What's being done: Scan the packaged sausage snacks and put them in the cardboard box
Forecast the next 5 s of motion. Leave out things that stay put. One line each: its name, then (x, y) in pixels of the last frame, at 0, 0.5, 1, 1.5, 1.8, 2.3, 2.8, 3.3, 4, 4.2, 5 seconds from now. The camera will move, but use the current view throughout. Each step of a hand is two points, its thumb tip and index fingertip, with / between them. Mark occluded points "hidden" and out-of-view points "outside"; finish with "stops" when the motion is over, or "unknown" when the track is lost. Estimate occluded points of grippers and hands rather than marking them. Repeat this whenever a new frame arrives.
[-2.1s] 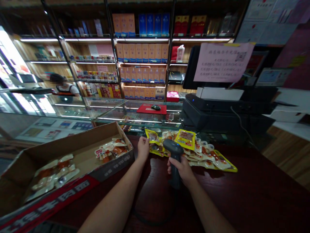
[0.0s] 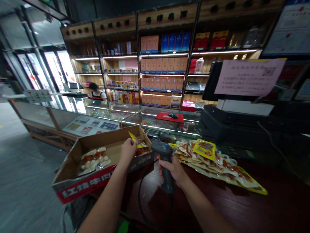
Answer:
black handheld barcode scanner: (165, 157) (186, 160) (195, 162) (193, 163) (192, 164) (190, 165) (190, 165) (177, 157) (170, 159) (182, 160) (198, 162)
yellow snack packet: (173, 147) (173, 147) (175, 151) (171, 148) (171, 141) (171, 141) (172, 140) (145, 133) (146, 142) (144, 145) (144, 145)
left hand: (135, 142)/(134, 145) (160, 146)/(161, 144) (170, 149)/(169, 154) (165, 148)/(166, 150) (165, 144)/(164, 146) (164, 145)/(164, 146) (165, 144)/(165, 145) (139, 136)/(139, 139) (146, 139)/(147, 137) (163, 144)/(163, 146) (174, 145)/(172, 147)
right hand: (159, 160)/(158, 159) (180, 161)/(179, 161) (189, 162)/(188, 163) (188, 163)/(187, 163) (186, 164)/(185, 164) (184, 166)/(184, 167) (185, 164)/(184, 164) (172, 158)/(170, 158) (165, 161)/(164, 160) (176, 161)/(175, 161) (192, 162)/(191, 162)

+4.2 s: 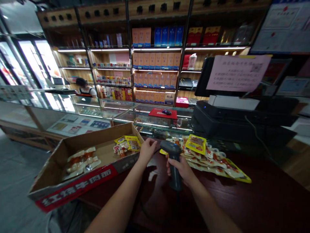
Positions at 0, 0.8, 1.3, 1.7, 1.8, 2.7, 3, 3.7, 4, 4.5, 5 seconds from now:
black handheld barcode scanner: (173, 157) (189, 158) (190, 158) (190, 158) (190, 158) (166, 155) (161, 156) (188, 157) stops
sausage in clear-white wrapper: hidden (170, 143) (162, 145) (162, 145) (163, 145) (124, 139) (112, 146) (106, 158) stops
left hand: (156, 142)/(155, 143) (167, 142)/(165, 144) (155, 145)/(154, 147) (155, 145)/(154, 147) (156, 145)/(154, 147) (125, 144)/(119, 141) (125, 144)/(118, 136) (160, 142)/(155, 141) (159, 144)/(156, 146) (154, 138)/(152, 139) (155, 137)/(154, 139)
right hand: (168, 159)/(167, 158) (184, 158)/(182, 158) (184, 157)/(183, 158) (183, 158)/(183, 160) (183, 157)/(183, 159) (160, 157)/(160, 156) (154, 159)/(154, 157) (183, 158)/(182, 159) stops

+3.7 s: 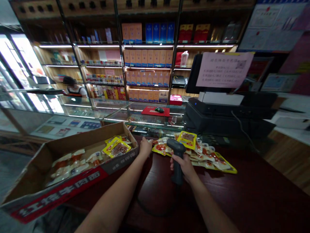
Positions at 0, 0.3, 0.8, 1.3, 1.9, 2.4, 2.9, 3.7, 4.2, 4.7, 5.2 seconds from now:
black handheld barcode scanner: (178, 154) (178, 155) (177, 156) (179, 155) (177, 155) (160, 152) (151, 156) (178, 155) (176, 156) (175, 157) (170, 163)
sausage in clear-white wrapper: (152, 142) (156, 142) (153, 137) (155, 137) (156, 135) (123, 132) (113, 142) (104, 152) stops
yellow snack packet: (160, 148) (160, 148) (160, 148) (160, 148) (160, 148) (160, 148) (160, 148) (160, 148) (161, 147) (145, 140) (148, 143)
left hand: (152, 141)/(148, 139) (151, 142)/(148, 144) (145, 137)/(144, 138) (147, 136)/(145, 138) (148, 136)/(146, 134) (120, 138)/(111, 135) (117, 140)/(112, 138) (156, 146)/(153, 144) (158, 147)/(157, 148) (150, 142)/(150, 143) (152, 141)/(153, 144)
right hand: (172, 155)/(173, 156) (173, 156)/(173, 156) (171, 156)/(172, 156) (173, 156)/(173, 156) (172, 156)/(172, 156) (152, 156)/(154, 155) (144, 160)/(145, 158) (172, 155)/(172, 156) (170, 156)/(171, 157) (169, 158)/(169, 157) (165, 166)/(164, 165)

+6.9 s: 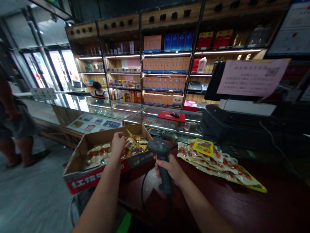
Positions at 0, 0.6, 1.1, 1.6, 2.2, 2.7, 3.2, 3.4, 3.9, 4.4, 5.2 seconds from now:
black handheld barcode scanner: (162, 158) (188, 158) (197, 160) (196, 161) (199, 159) (199, 159) (196, 159) (191, 157) (169, 156) (180, 158) (217, 164)
yellow snack packet: (121, 144) (114, 149) stops
sausage in clear-white wrapper: hidden hidden hidden (180, 149) (175, 146) (175, 147) (175, 142) (164, 134) (134, 139) (128, 149) (128, 149)
left hand: (125, 136)/(125, 133) (169, 143)/(168, 138) unknown
right hand: (156, 161)/(155, 159) (182, 159)/(181, 158) (192, 162)/(190, 160) (191, 162)/(190, 162) (193, 159)/(192, 161) (193, 159)/(193, 161) (191, 159)/(190, 161) (185, 159)/(183, 158) (163, 159)/(162, 158) (175, 160)/(173, 159) (212, 163)/(209, 164)

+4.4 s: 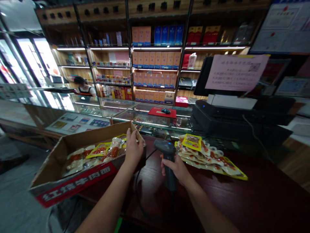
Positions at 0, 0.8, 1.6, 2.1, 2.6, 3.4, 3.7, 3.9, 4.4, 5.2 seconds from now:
black handheld barcode scanner: (168, 156) (205, 159) (202, 161) (201, 161) (179, 158) (159, 158) (185, 159) (195, 162) (208, 174) (211, 170)
open cardboard box with red label: (92, 161) (92, 161) (92, 161) (92, 161) (92, 161) (91, 161) (92, 162) (98, 161) (125, 151) (129, 145)
yellow snack packet: (192, 142) (189, 139) (176, 144) (174, 143) (141, 130) (136, 140) stops
sausage in clear-white wrapper: hidden hidden hidden hidden (173, 149) (173, 149) (173, 149) (173, 149) (173, 149) (182, 144)
left hand: (142, 140)/(138, 131) (184, 140)/(179, 142) (169, 147)/(164, 149) (168, 145)/(163, 148) (135, 133)/(131, 134) (137, 137)/(135, 138) (150, 142)/(145, 145) (153, 145)/(150, 147) (170, 159)/(165, 161) (174, 145)/(175, 144)
right hand: (163, 159)/(162, 158) (200, 159)/(197, 160) (196, 161)/(194, 162) (194, 161)/(194, 165) (174, 160)/(172, 157) (153, 161)/(153, 159) (179, 160)/(178, 159) (189, 163)/(188, 163) (201, 173)/(198, 170) (208, 170)/(203, 168)

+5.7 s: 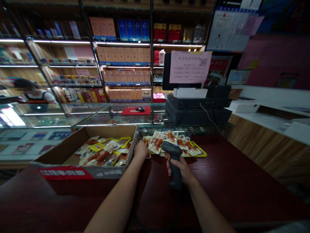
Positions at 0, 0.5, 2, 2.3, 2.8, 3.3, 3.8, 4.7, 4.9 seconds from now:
black handheld barcode scanner: (174, 158) (173, 159) (165, 169) (164, 166) (146, 161) (157, 156) (178, 153) stops
sausage in clear-white wrapper: (146, 145) (142, 133) (141, 143) (137, 142) (93, 135) hidden hidden hidden hidden
left hand: (147, 148)/(144, 146) (147, 141)/(143, 136) (147, 146)/(148, 150) (145, 141)/(148, 146) (105, 137)/(104, 138) (131, 137)/(129, 133) (160, 146)/(154, 142) (154, 144)/(152, 142) (155, 145)/(152, 143)
right hand: (170, 160)/(167, 158) (170, 161)/(166, 159) (163, 174)/(160, 172) (161, 169)/(157, 167) (141, 165)/(140, 162) (153, 160)/(151, 157) (173, 153)/(172, 153) stops

